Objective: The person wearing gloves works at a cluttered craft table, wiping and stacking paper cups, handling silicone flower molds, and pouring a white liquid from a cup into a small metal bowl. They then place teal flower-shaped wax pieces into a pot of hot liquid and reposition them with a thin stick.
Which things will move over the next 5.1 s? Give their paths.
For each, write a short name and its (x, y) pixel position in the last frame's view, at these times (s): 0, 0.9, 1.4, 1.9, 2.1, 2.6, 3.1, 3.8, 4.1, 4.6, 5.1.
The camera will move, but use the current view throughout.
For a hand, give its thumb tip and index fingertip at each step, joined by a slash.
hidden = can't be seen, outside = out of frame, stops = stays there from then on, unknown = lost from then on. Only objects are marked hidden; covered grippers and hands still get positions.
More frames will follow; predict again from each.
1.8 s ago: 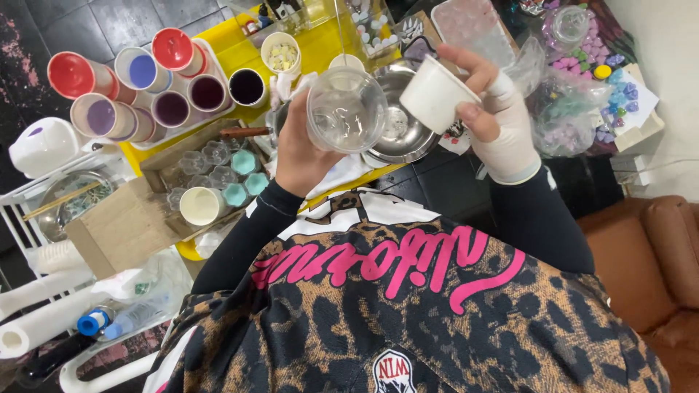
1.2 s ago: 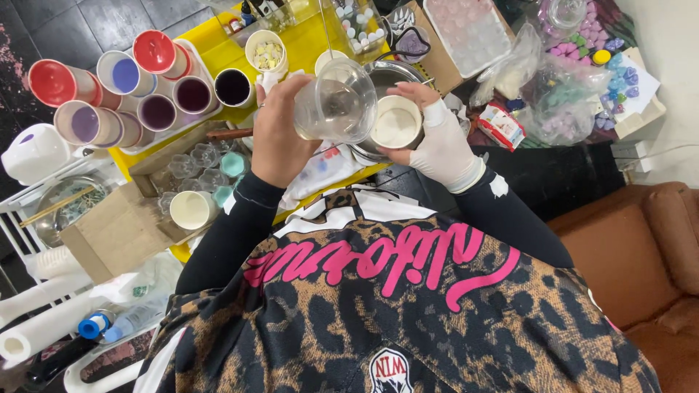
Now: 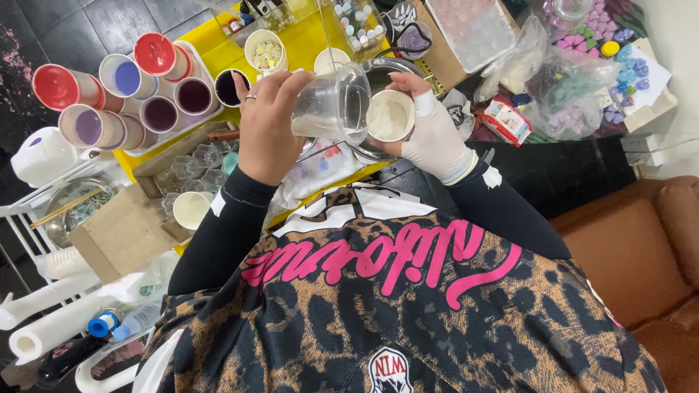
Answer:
clear plastic cup: (331, 106) (330, 104) (331, 104) (332, 101) (331, 95) (312, 84) (297, 93) (290, 107) (290, 105) (290, 112) (313, 115)
white paper cup: (390, 116) (391, 116) (390, 116) (391, 115) (391, 114) (389, 105) (384, 99) (379, 84) (377, 77) (397, 91) (390, 113)
left hand: (301, 124)/(310, 78) (291, 114)/(310, 75) (294, 115)/(312, 74) (297, 120)/(314, 74) (323, 124)/(311, 73) (323, 123)/(283, 67) (311, 134)/(267, 79) (311, 143)/(263, 92) (311, 142)/(263, 92) (310, 147)/(265, 97) (311, 144)/(280, 95)
right hand: (374, 146)/(391, 77) (374, 147)/(393, 77) (373, 145)/(392, 76) (373, 145)/(392, 77) (374, 143)/(394, 75) (383, 130)/(389, 67) (386, 126)/(379, 67) (401, 97)/(365, 79) (385, 95)/(367, 92) (397, 123)/(392, 59) (385, 149)/(396, 60)

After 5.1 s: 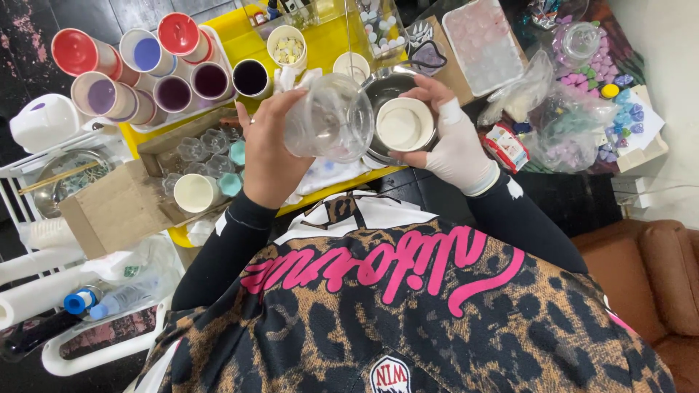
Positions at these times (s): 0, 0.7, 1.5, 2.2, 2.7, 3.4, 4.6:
clear plastic cup: (329, 118) (348, 122) (347, 121) (348, 120) (333, 106) (312, 116) (331, 146)
white paper cup: (404, 124) (398, 134) (397, 134) (401, 134) (410, 119) (400, 115) (353, 142)
left hand: (322, 146)/(300, 94) (308, 138)/(335, 94) (306, 125)/(336, 90) (305, 137)/(336, 89) (330, 143)/(297, 88) (320, 149)/(285, 103) (344, 183)/(310, 128)
right hand: (395, 159)/(417, 74) (386, 168)/(403, 91) (387, 166)/(405, 90) (390, 167)/(410, 92) (399, 150)/(415, 76) (408, 139)/(385, 88) (338, 187)/(338, 102)

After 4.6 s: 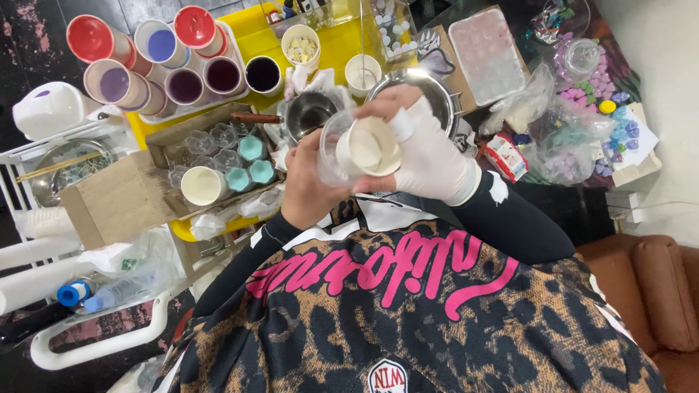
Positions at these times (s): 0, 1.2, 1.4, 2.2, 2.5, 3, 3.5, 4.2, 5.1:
clear plastic cup: (347, 150) (318, 5) (315, 9) (319, 22) (317, 20) (326, 28) stops
white paper cup: (370, 147) (319, 16) (315, 21) (318, 32) (318, 31) (328, 37) stops
hexagonal mold with teal wax: (261, 171) (261, 171) (261, 171) (261, 171) (261, 171) (250, 164) (246, 165) (413, 119) (401, 113)
left hand: (355, 187)/(327, 132) (242, 197)/(189, 175) (243, 195)/(192, 173) (243, 188)/(219, 171) (256, 174)/(220, 159) (260, 171)/(225, 164) (260, 177)/(230, 150) (399, 136)/(420, 106) (401, 126)/(414, 86)
right hand: (354, 190)/(360, 108) (322, 42)/(338, 2) (318, 42)/(336, 6) (318, 56)/outside (317, 61)/outside (328, 62)/outside (403, 89)/(423, 19) (495, 150)/(521, 121) (472, 153)/(492, 123)

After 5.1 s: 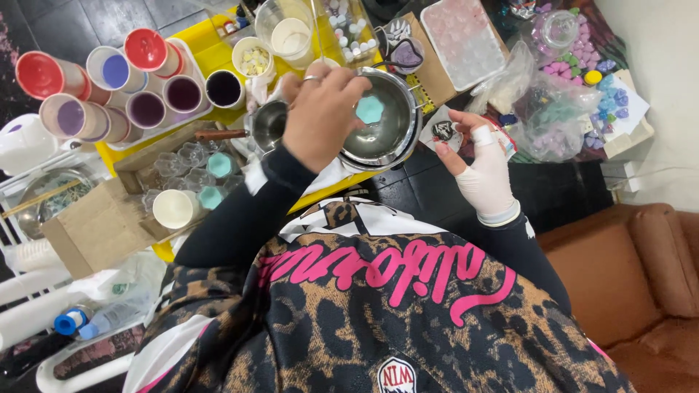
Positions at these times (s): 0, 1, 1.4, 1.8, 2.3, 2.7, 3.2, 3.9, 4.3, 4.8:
hexagonal mold with teal wax: (210, 198) (210, 198) (214, 193) (198, 194) (293, 170) (342, 140) (354, 142) (354, 139) (352, 128) (348, 145)
left hand: (360, 129)/(366, 88) (228, 204)/(201, 198) (215, 207)/(194, 196) (209, 209)/(178, 190) (300, 195)/(287, 150) (345, 159)/(335, 130) (356, 156)/(337, 141) (357, 157)/(336, 133) (364, 144)/(339, 126) (271, 181)/(264, 170)
right hand: (436, 148)/(453, 116) (374, 145)/(384, 148) (380, 146)/(387, 148) (386, 143)/(393, 146) (396, 160)/(404, 158) (418, 167)/(424, 167) (421, 171)/(425, 170) (419, 173)/(422, 171) (418, 153)/(425, 152) (318, 5)/(324, 2)

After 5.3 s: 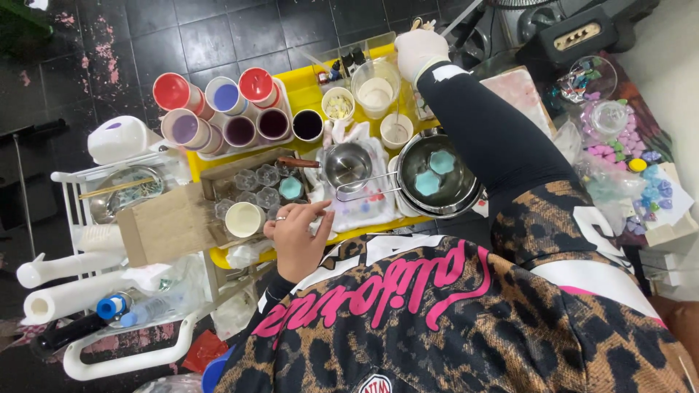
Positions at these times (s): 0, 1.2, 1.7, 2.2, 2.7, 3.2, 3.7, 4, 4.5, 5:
hexagonal mold with teal wax: (442, 162) (442, 162) (442, 162) (442, 162) (442, 162) (442, 162) (442, 162) (449, 182) (462, 195) (462, 199)
thin metal stirring stick: (399, 100) (399, 100) (399, 100) (399, 100) (373, 129) (417, 150) (508, 223) (532, 217) (543, 209) (539, 209)
steel melting pot with wire handle: (437, 171) (437, 171) (437, 171) (437, 171) (437, 171) (437, 171) (437, 171) (443, 189) (445, 194) (441, 196)
left hand: (331, 215)/(328, 204) (334, 210)/(332, 200) (334, 212)/(332, 201) (332, 211)/(333, 203) (324, 219)/(326, 212) (327, 226)/(310, 197) (330, 201)/(341, 195) (335, 171)/(346, 167) (352, 141)/(349, 143) (347, 152)/(331, 148)
right hand: (398, 57)/(398, 47) (404, 70)/(404, 59) (411, 74)/(409, 56) (400, 127)/(414, 116) (363, 148)/(359, 139) (417, 139)/(406, 143) (567, 254)/(540, 242) (594, 247)/(567, 236) (597, 222)/(572, 215) (589, 215)/(561, 204)

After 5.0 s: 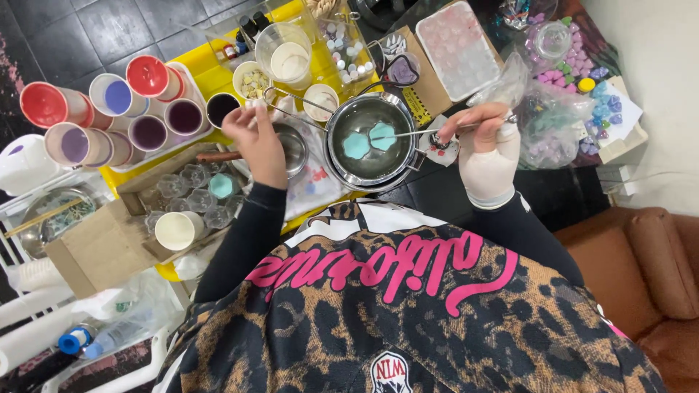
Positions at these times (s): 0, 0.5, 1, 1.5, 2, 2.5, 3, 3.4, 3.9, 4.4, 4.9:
hexagonal mold with teal wax: (382, 136) (365, 135) (365, 135) (365, 135) (365, 135) (365, 135) (373, 133) (371, 134) (368, 146) (363, 149) (363, 147)
thin metal stirring stick: (448, 129) (417, 136) (413, 139) (414, 142) (410, 142) (379, 138) (432, 132) (453, 133) (459, 136) (406, 148) (408, 145)
left hand: (261, 109)/(246, 109) (353, 171)/(339, 140) (330, 154)/(329, 149) (338, 159)/(340, 148) (347, 167)/(336, 143) (341, 165)/(338, 144) (340, 124)/(333, 129) (368, 154)/(356, 131) (360, 155)/(363, 139) (351, 158)/(362, 139) (352, 164)/(351, 142)
right hand: (496, 125)/(473, 119) (441, 136)/(424, 130) (442, 140)/(423, 132) (442, 143)/(423, 137) (435, 144)/(420, 135) (370, 142)/(370, 143) (461, 141)/(445, 130) (507, 143)/(483, 133) (519, 143)/(492, 139) (424, 154)/(411, 149) (426, 151)/(413, 146)

